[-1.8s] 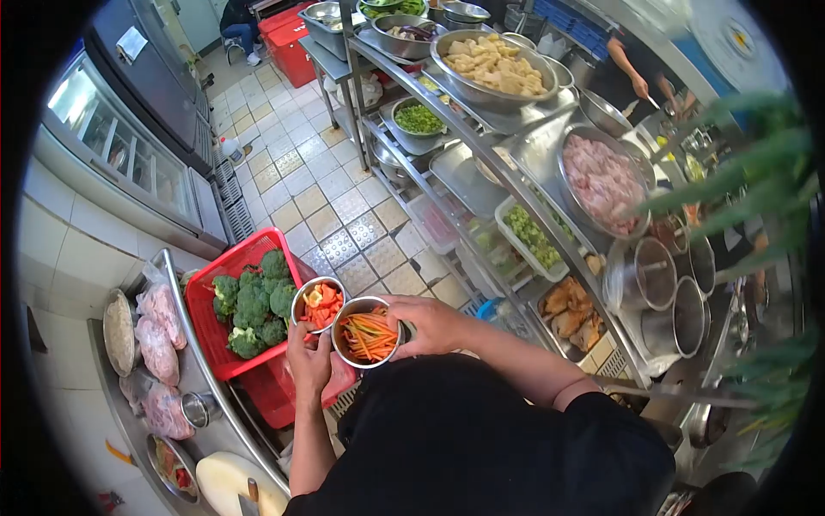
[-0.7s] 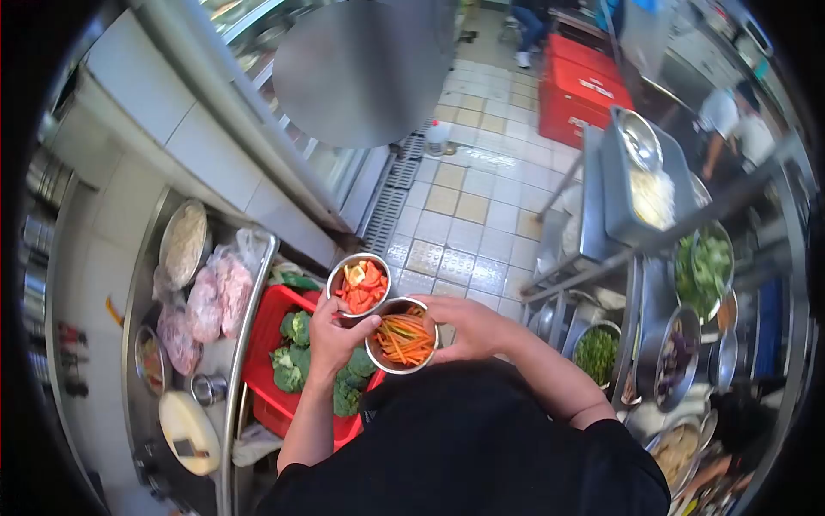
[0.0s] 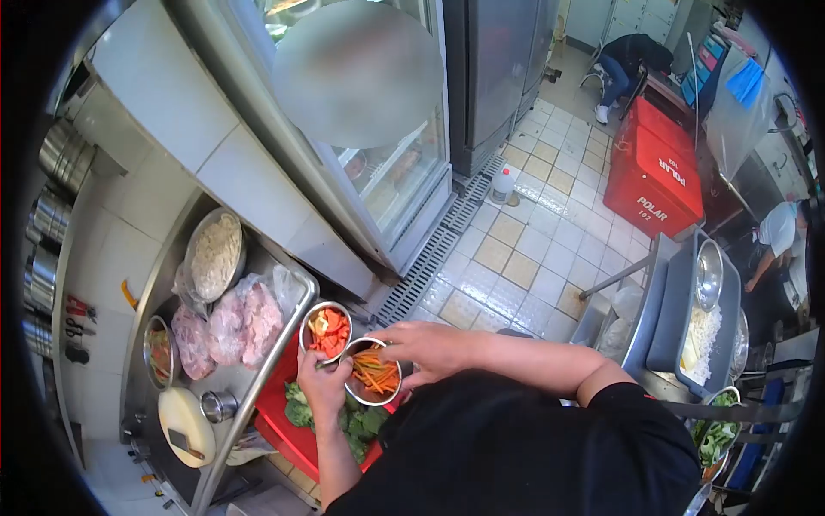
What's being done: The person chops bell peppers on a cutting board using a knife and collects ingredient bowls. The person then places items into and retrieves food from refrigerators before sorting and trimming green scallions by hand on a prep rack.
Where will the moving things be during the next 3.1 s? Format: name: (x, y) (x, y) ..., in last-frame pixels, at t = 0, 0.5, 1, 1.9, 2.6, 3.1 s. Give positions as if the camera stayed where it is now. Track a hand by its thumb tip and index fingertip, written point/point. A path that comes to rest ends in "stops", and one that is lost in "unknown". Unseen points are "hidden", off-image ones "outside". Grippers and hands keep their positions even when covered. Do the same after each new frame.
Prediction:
steel cup of red pepper chunks: (326, 332) (261, 358) (264, 312) (307, 286) (361, 145) (342, 151)
steel cup of orange pepper strips: (374, 372) (317, 372) (312, 337) (353, 320) (401, 163) (388, 160)
glass refrigerator door: (367, 148) (344, 74) (349, 67) (531, 73) (510, 40) (510, 40)
left hand: (348, 360)/(331, 361) (292, 377)/(275, 382) (289, 334)/(276, 339) (324, 314)/(310, 315) (375, 159)/(364, 159) (363, 163)/(351, 163)
right hand: (406, 386)/(379, 359) (318, 167)/(312, 155) (304, 182)/(299, 175) (538, 198)/(551, 186) (448, 134)/(453, 137) (389, 90)/(392, 81)

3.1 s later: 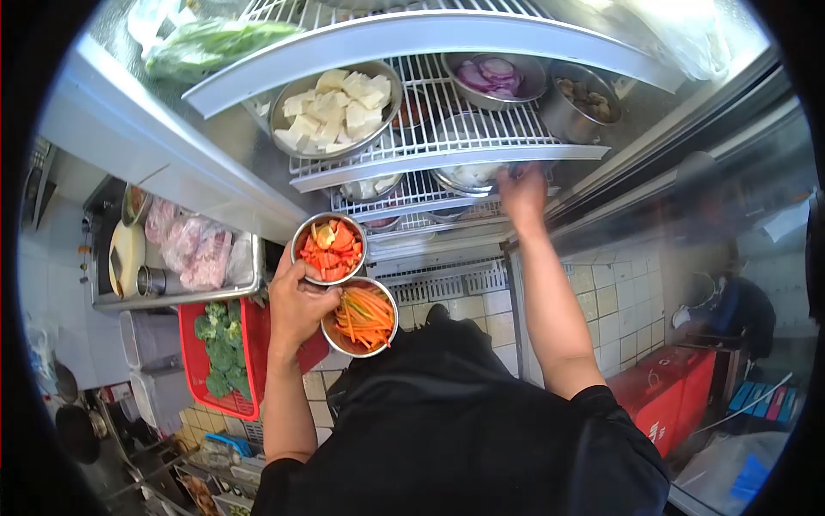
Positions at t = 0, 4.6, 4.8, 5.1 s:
steel cup of red pepper chunks: (329, 249) (320, 264) (304, 270) (292, 272)
steel cup of orange pepper strips: (361, 316) (349, 334) (338, 338) (325, 338)
left hand: (335, 290)/(319, 282) (324, 305)/(309, 296) (311, 313)/(295, 307) (300, 310)/(284, 307)

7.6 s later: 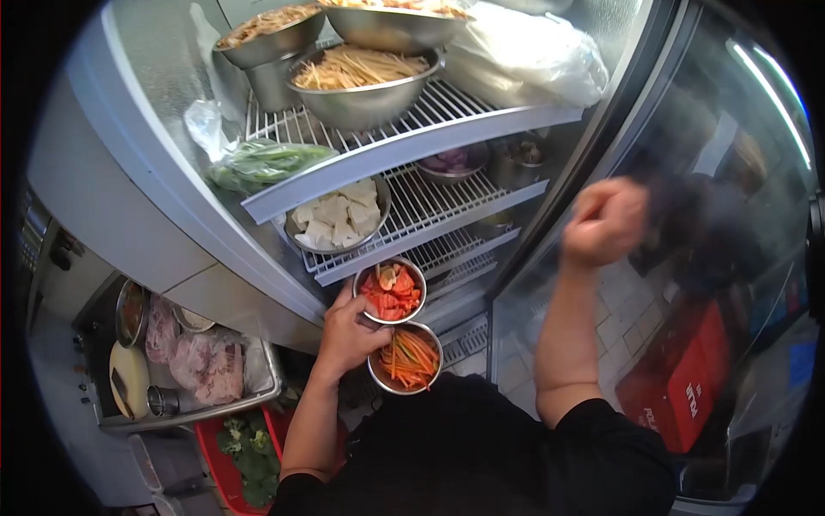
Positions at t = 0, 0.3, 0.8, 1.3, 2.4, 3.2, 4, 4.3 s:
steel cup of red pepper chunks: (389, 290) (401, 280) (419, 268) (417, 259) hidden hidden hidden hidden
steel cup of orange pepper strips: (405, 357) (416, 346) (437, 329) (437, 313) hidden hidden hidden hidden
steel cup of minced meat: hidden hidden hidden (475, 235) (513, 302) (493, 260) (445, 232) (445, 232)
left hand: (389, 329)/(377, 315) (399, 316)/(387, 306) (419, 303)/(405, 293) (418, 289)/(404, 280) (420, 218)/(417, 209) (439, 234)/(432, 222) (337, 382)/(334, 375) (349, 441)/(344, 435)
right hand: (610, 181)/(589, 184) (463, 235)/(462, 232) (433, 201)/(430, 183) (480, 248)/(487, 238) (529, 327)/(536, 319) (507, 291)/(515, 280) (468, 254)/(475, 243) (441, 354)/(441, 349)

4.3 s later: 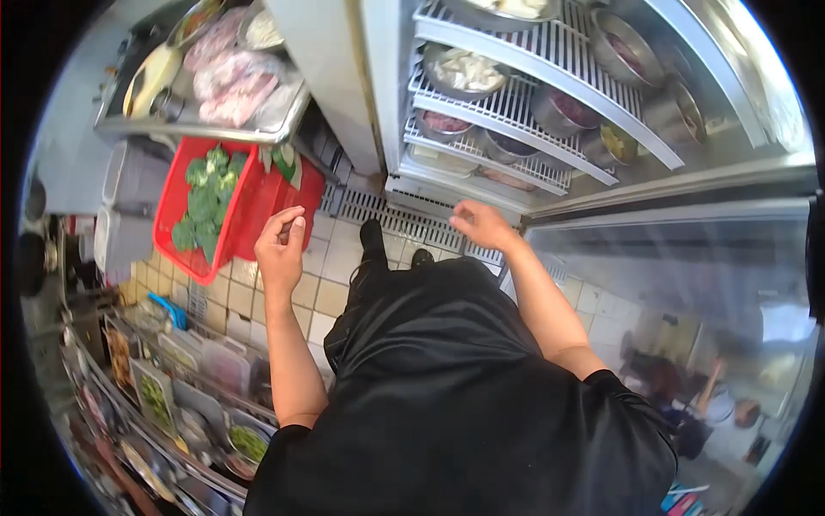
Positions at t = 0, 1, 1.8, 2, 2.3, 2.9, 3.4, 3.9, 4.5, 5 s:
left hand: (300, 219)/(301, 209) (297, 379)/(295, 374) (301, 363)/(292, 356) (305, 356)/(293, 346) (312, 339)/(303, 330) (361, 319)/(352, 313) (398, 285)/(387, 274) (421, 284)/(415, 278) (425, 285)/(421, 281) (439, 275)/(435, 267)
right hand: (460, 213)/(463, 210) (488, 296)/(490, 298) (492, 267)/(494, 264) (493, 259)/(495, 255) (500, 258)/(505, 253) (507, 182)/(520, 165) (514, 118)/(523, 103) (511, 91)/(518, 77) (517, 84)/(525, 72) (531, 107)/(539, 94)

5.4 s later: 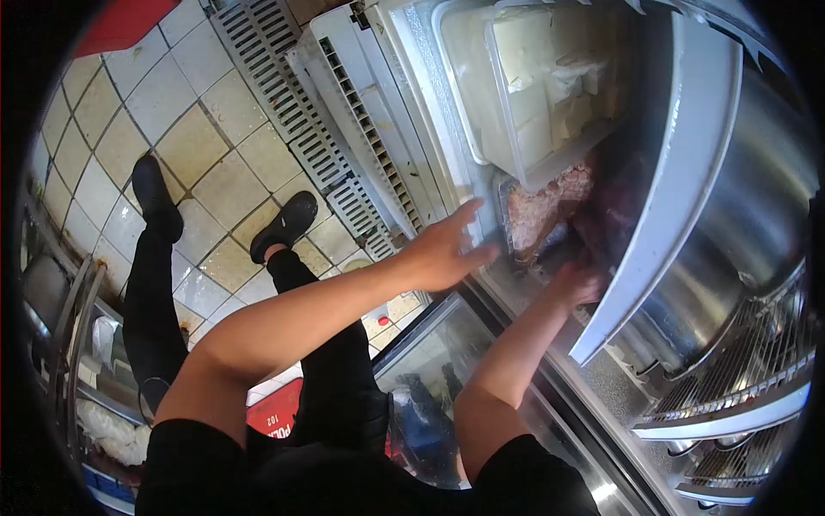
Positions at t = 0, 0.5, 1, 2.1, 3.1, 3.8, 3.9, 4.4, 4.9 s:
clear bag of purple shallots: (616, 219) (530, 263) (304, 379) hidden hidden hidden hidden hidden hidden
left hand: (490, 253)/(474, 208) (510, 195)/(521, 215) (205, 390)/(261, 351) unknown
right hand: (600, 255)/(614, 250) (550, 342)/(555, 333) (378, 501)/(387, 497) unknown

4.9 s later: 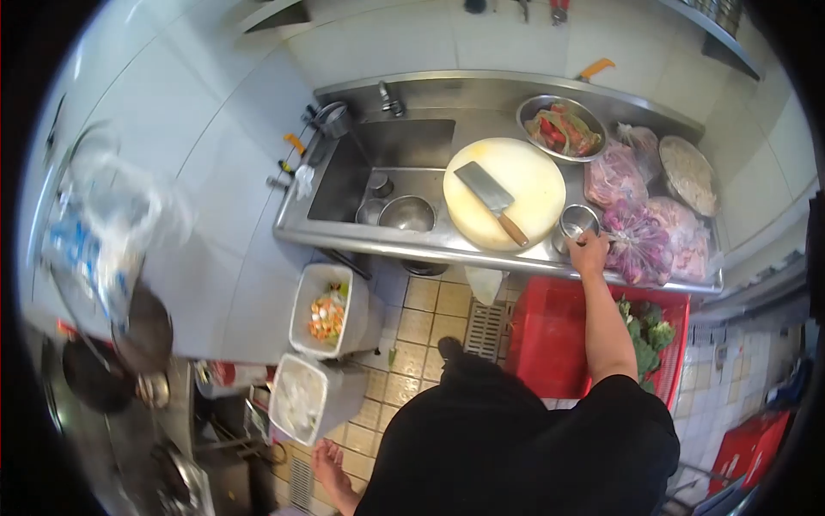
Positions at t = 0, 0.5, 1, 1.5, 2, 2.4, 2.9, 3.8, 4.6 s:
empty steel cup: (577, 226) (580, 205) (487, 184) (610, 206) (589, 221) stops
empty steel cup: (572, 233) (568, 207) (471, 184) (487, 143) (522, 116) (595, 39) outside hidden hidden
left hand: (320, 441)/(324, 440) (360, 258)/(353, 232) (468, 205)/(465, 139) (485, 161)/(473, 126) (508, 119)/(499, 113) (551, 68)/(551, 34) (487, 79)/(491, 56) (544, 150)/(569, 149) (555, 149)/(556, 150)
right hand: (571, 240)/(584, 242) (573, 219)/(588, 228) (455, 187)/(477, 196) (598, 203)/(606, 218) (574, 210)/(603, 203) (599, 35)/(631, 38) outside (599, 301)/(607, 301) (504, 444)/(500, 444)

